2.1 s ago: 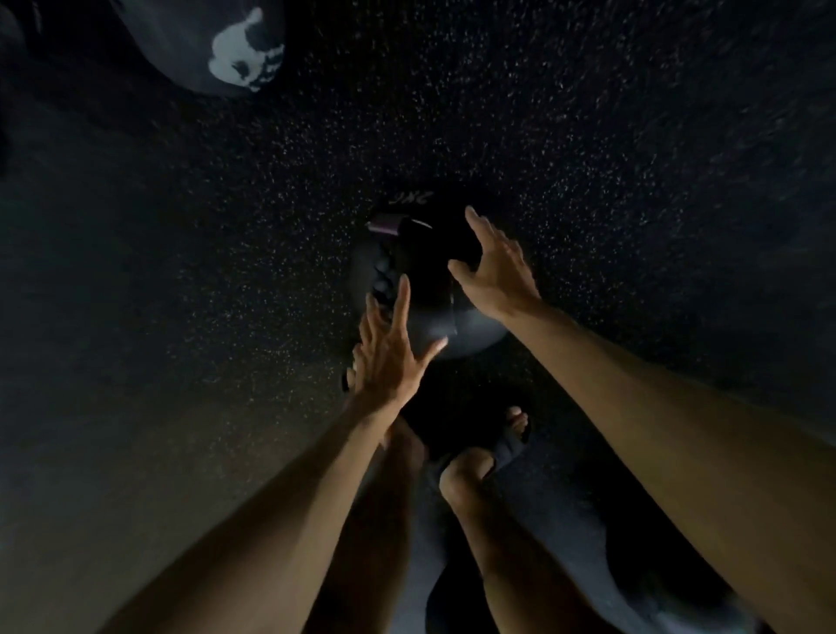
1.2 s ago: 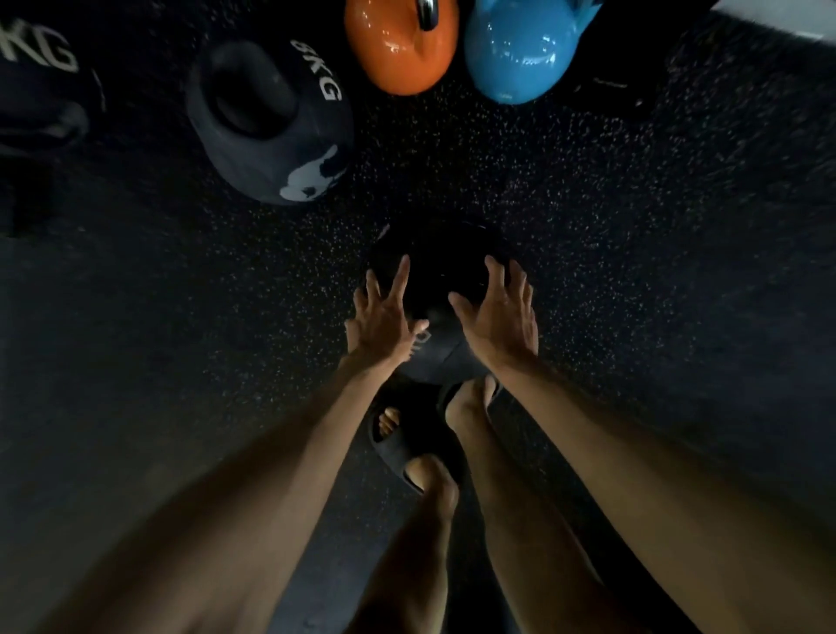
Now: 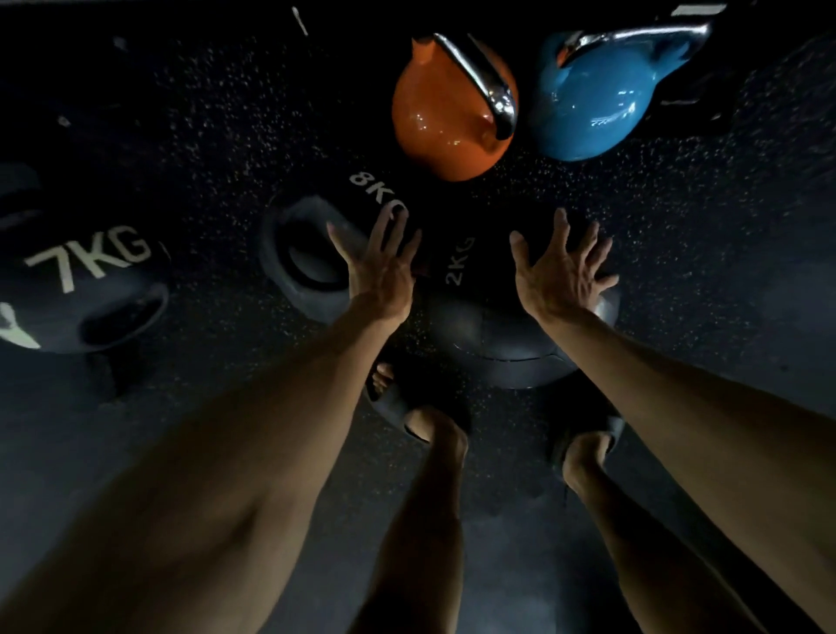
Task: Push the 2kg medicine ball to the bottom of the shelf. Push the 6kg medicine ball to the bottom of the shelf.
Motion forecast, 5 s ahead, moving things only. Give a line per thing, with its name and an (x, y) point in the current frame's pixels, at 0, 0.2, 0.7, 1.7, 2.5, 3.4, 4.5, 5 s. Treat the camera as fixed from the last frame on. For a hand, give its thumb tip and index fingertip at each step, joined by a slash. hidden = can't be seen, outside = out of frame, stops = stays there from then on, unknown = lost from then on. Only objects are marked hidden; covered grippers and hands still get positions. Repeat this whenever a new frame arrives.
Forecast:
large black 2kg medicine ball: (516, 294) (509, 288) (484, 267) (437, 256) (437, 268) stops
8kg handled medicine ball with white handprint: (340, 243) (326, 243) (258, 252) (247, 269) (261, 232) stops
left hand: (412, 275)/(412, 223) (378, 274)/(382, 217) (260, 240)/(193, 212) (210, 282)/(146, 259) outside outside outside outside
right hand: (516, 234)/(566, 213) (490, 234)/(548, 208) (458, 249)/(475, 197) (341, 259)/(349, 213) outside outside outside outside

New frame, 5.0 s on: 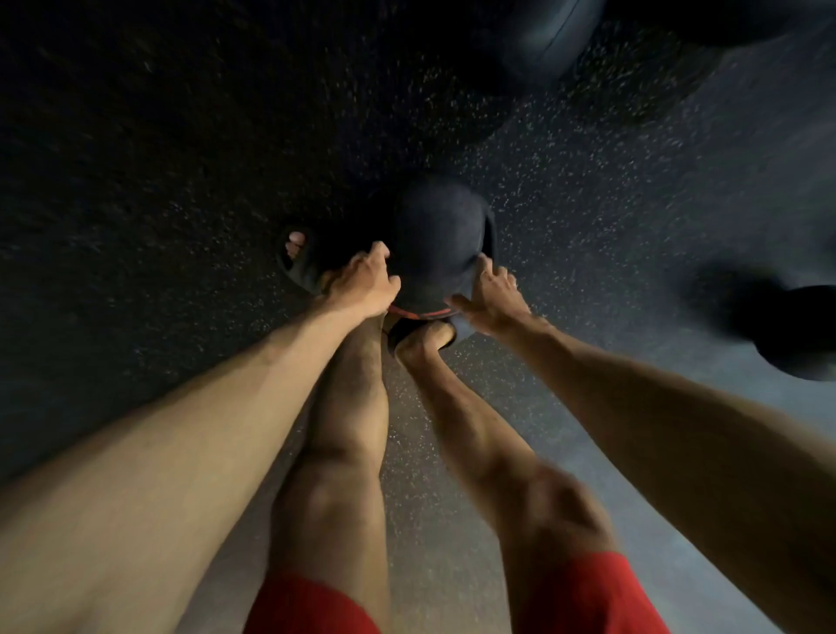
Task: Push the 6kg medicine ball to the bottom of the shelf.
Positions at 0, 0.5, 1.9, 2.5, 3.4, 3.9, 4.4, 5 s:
6kg handled medicine ball with red handprint: (435, 246) (404, 207) (225, 4) outside outside outside outside outside
left hand: (395, 274)/(380, 248) (363, 242)/(325, 190) outside outside outside outside outside outside
right hand: (447, 297)/(483, 258) (373, 201)/(434, 160) outside outside outside outside outside outside

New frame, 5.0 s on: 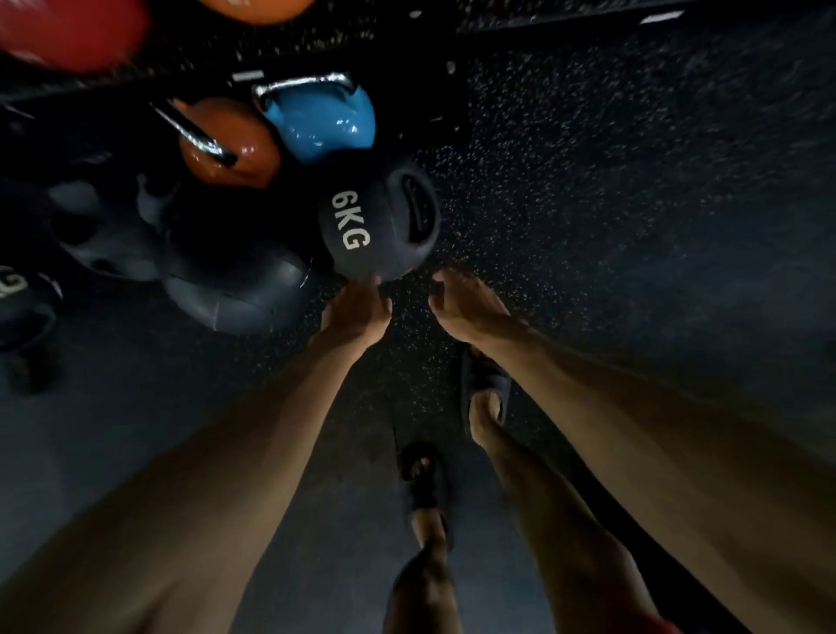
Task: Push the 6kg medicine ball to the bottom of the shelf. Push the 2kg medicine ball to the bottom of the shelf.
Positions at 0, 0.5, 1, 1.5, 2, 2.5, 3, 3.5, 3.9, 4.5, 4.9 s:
small black 2kg medicine ball with red stitching: hidden hidden (647, 610) (647, 610) (647, 610) (647, 610) (647, 610) (647, 610) (645, 595) (636, 549) (631, 513)
left hand: (390, 297)/(379, 278) (536, 623)/(521, 563) outside outside outside outside outside outside outside (652, 609)/(625, 570) (663, 622)/(641, 580)
right hand: (436, 295)/(440, 275) outside outside outside outside outside outside outside outside outside/(703, 611) (679, 571)/(689, 527)

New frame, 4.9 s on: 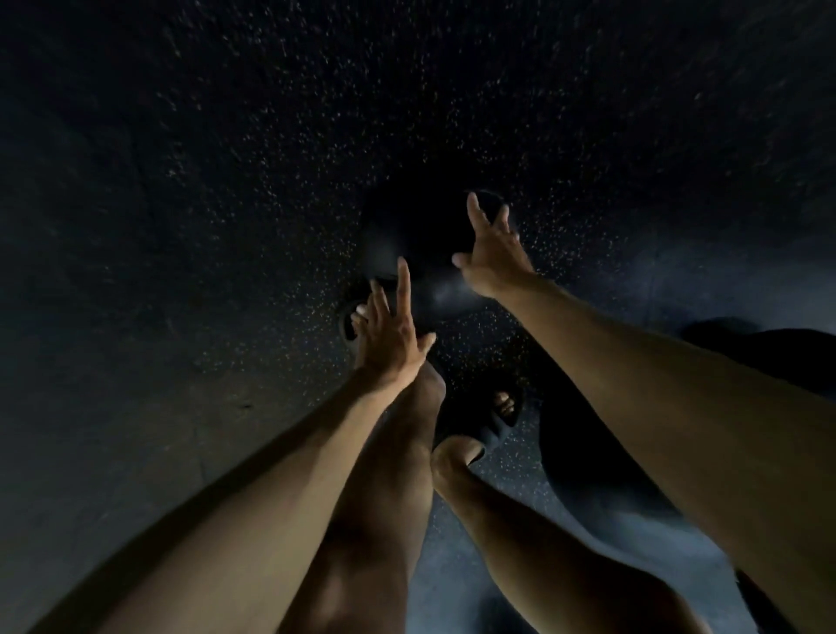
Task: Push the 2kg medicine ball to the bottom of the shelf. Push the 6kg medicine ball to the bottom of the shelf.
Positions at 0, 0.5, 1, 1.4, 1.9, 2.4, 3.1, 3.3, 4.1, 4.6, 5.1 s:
small black 2kg medicine ball with red stitching: (438, 242) (425, 183) (392, 100) (377, 25) outside outside outside outside outside stops
left hand: (435, 335)/(400, 262) (382, 161)/(337, 134) (390, 110)/(311, 73) outside outside outside outside outside outside unknown
right hand: (456, 256)/(475, 193) (424, 184)/(461, 128) outside outside outside outside outside outside outside unknown

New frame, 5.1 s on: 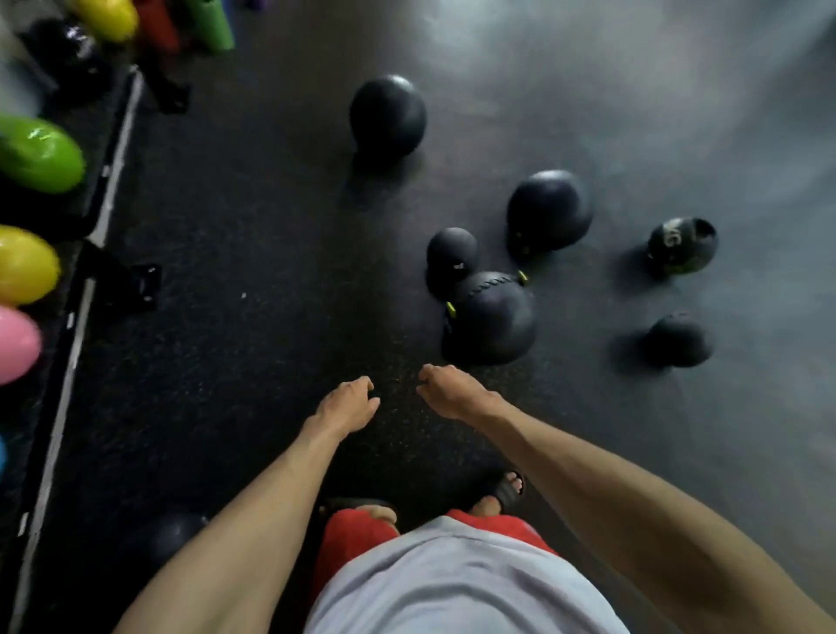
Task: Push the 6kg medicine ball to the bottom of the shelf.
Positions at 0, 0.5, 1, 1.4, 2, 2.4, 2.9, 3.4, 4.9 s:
large black 6kg medicine ball with yellow tabs: (492, 318) (492, 318) (492, 318) (492, 318) (492, 318) (492, 318) (472, 315) (456, 323) (378, 359)
left hand: (388, 395)/(380, 385) (567, 379)/(552, 369) (601, 326)/(586, 323) (591, 279)/(578, 282) (547, 284)/(540, 292) (523, 297)/(500, 306) (486, 313)/(464, 327) (478, 322)/(449, 342) (360, 385)/(365, 404)
right hand: (430, 386)/(434, 386) (608, 389)/(603, 384) (651, 332)/(648, 334) (634, 263)/(634, 267) (556, 251)/(552, 256) (533, 278)/(509, 275) (497, 297)/(466, 284) (456, 310)/(432, 295) (388, 346)/(355, 335)

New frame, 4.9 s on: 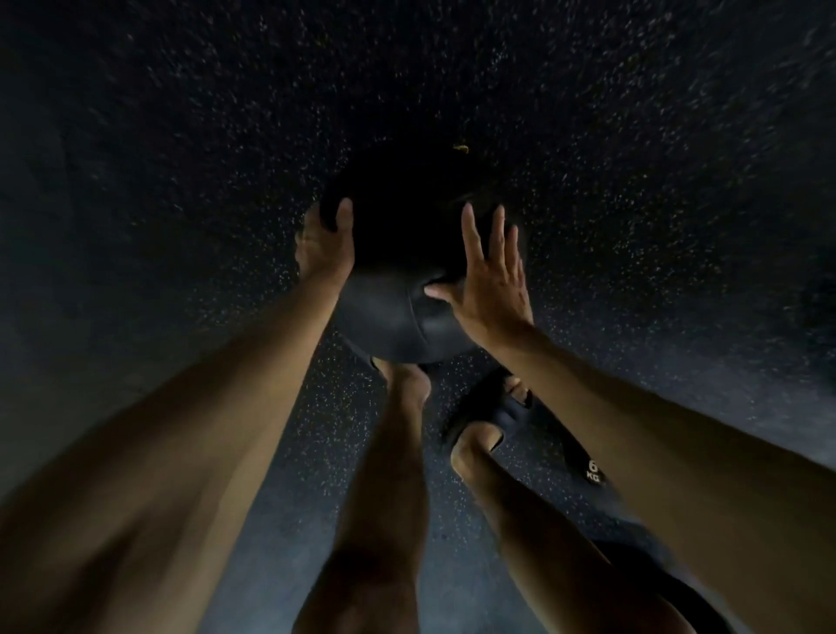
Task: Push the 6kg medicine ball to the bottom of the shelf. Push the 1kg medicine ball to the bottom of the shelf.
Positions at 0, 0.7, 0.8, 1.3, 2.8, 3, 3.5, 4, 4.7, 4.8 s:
large black 6kg medicine ball with yellow tabs: (418, 254) (386, 156) (375, 142) (361, 44) outside outside outside stops
left hand: (350, 196)/(326, 204) (325, 131)/(279, 89) (291, 95)/(255, 85) outside outside outside outside unknown
right hand: (424, 283)/(474, 206) (363, 196)/(409, 95) (346, 163)/(388, 58) outside outside outside outside unknown

